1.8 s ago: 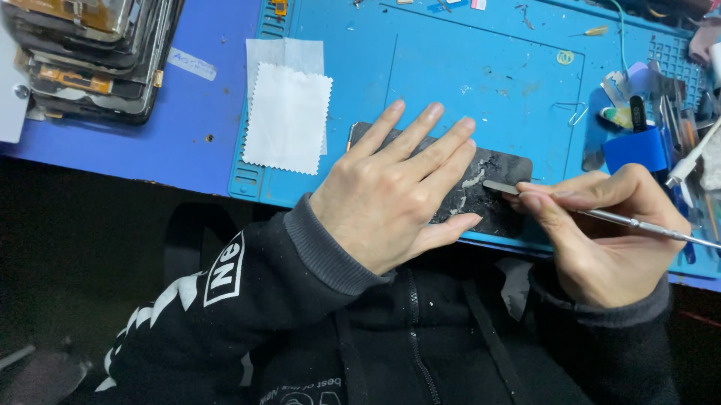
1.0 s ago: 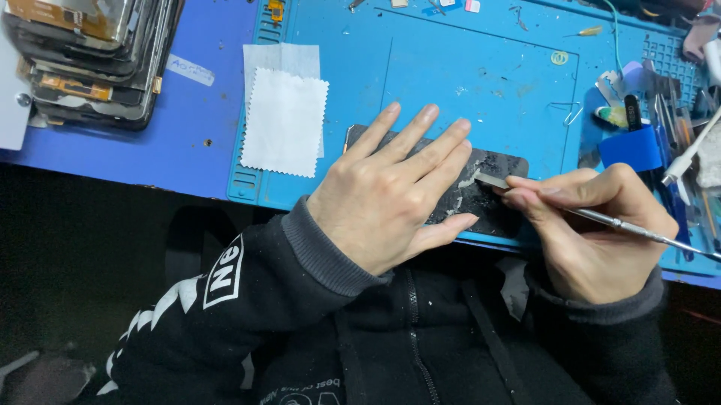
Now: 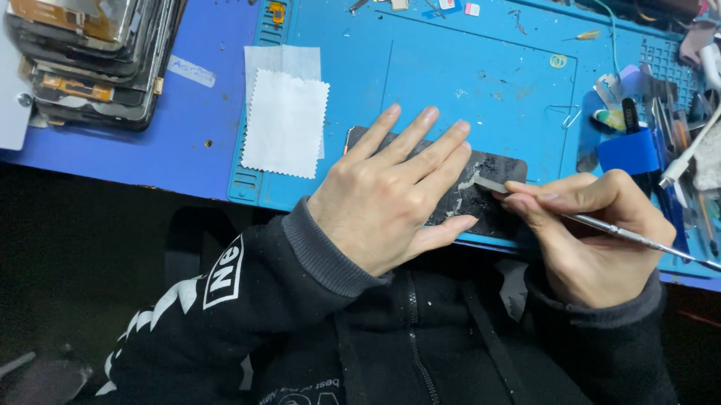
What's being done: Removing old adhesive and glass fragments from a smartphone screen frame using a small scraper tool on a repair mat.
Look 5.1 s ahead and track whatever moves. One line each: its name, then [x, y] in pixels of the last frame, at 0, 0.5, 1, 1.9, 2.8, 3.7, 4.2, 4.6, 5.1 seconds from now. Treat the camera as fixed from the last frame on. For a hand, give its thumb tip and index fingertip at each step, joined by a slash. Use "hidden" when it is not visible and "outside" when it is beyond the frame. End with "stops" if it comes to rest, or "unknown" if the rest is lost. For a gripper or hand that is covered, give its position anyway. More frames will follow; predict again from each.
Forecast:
thin metal scraper tool: [595, 223] [593, 221] [596, 220] [594, 220] [597, 219] [610, 217] [617, 210] [614, 215] [643, 202]
left hand: [471, 227]/[460, 149] [473, 226]/[461, 147] [471, 226]/[459, 148] [471, 228]/[460, 149] [471, 227]/[460, 149] [473, 223]/[471, 142] [478, 225]/[475, 145] stops
right hand: [522, 197]/[561, 209] [525, 192]/[566, 209] [531, 191]/[572, 210] [527, 193]/[566, 209] [529, 189]/[567, 206] [527, 189]/[558, 202] [536, 190]/[558, 199] [533, 191]/[557, 200] [567, 179]/[609, 164]

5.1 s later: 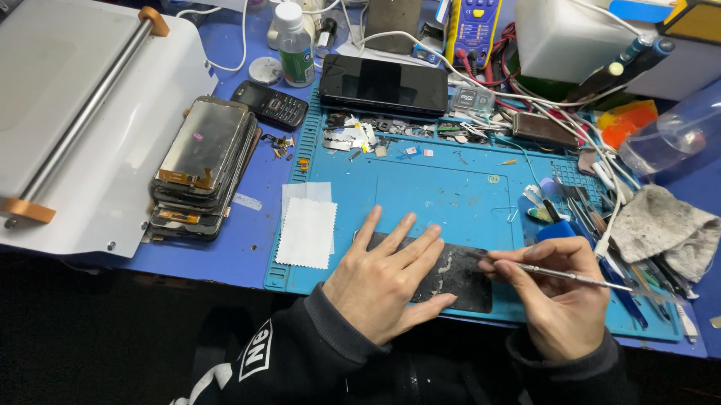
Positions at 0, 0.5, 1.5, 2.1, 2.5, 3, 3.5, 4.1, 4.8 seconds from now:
thin metal scraper tool: [563, 276] [558, 264] [569, 276] [554, 267] [544, 270] [529, 273] [535, 278] stops
left hand: [448, 302]/[435, 242] [458, 309]/[441, 239] [458, 313]/[436, 243] [448, 310]/[431, 247] [449, 312]/[430, 249] [442, 311]/[430, 247] stops
right hand: [508, 264]/[532, 251] [503, 268]/[523, 256] [503, 273]/[520, 265] [502, 274]/[514, 263] [499, 265]/[526, 274] [488, 267]/[511, 268] [490, 270]/[517, 276] [483, 271]/[512, 280] [485, 271]/[515, 285]

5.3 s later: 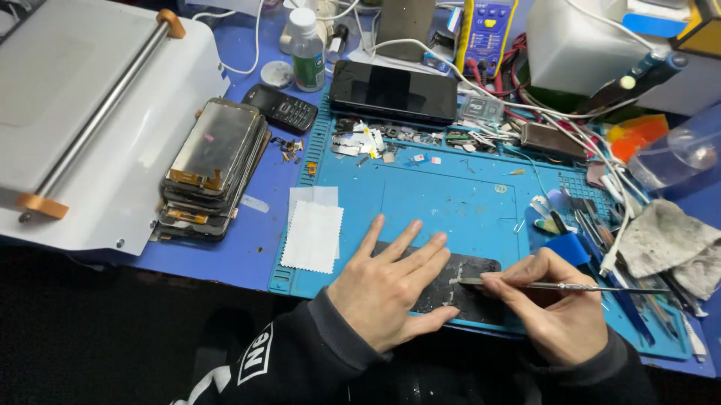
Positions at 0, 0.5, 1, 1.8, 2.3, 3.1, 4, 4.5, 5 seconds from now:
thin metal scraper tool: [557, 286] [568, 292] [559, 294] [546, 298] [538, 291] [539, 295] [557, 302] [555, 297] [551, 304]
right hand: [493, 285]/[513, 289] [500, 284]/[522, 294] [496, 286]/[513, 292] [493, 284]/[528, 300] [489, 278]/[519, 286] [490, 278]/[520, 289] [495, 290]/[514, 298] [490, 289]/[506, 296] [486, 287]/[512, 297]

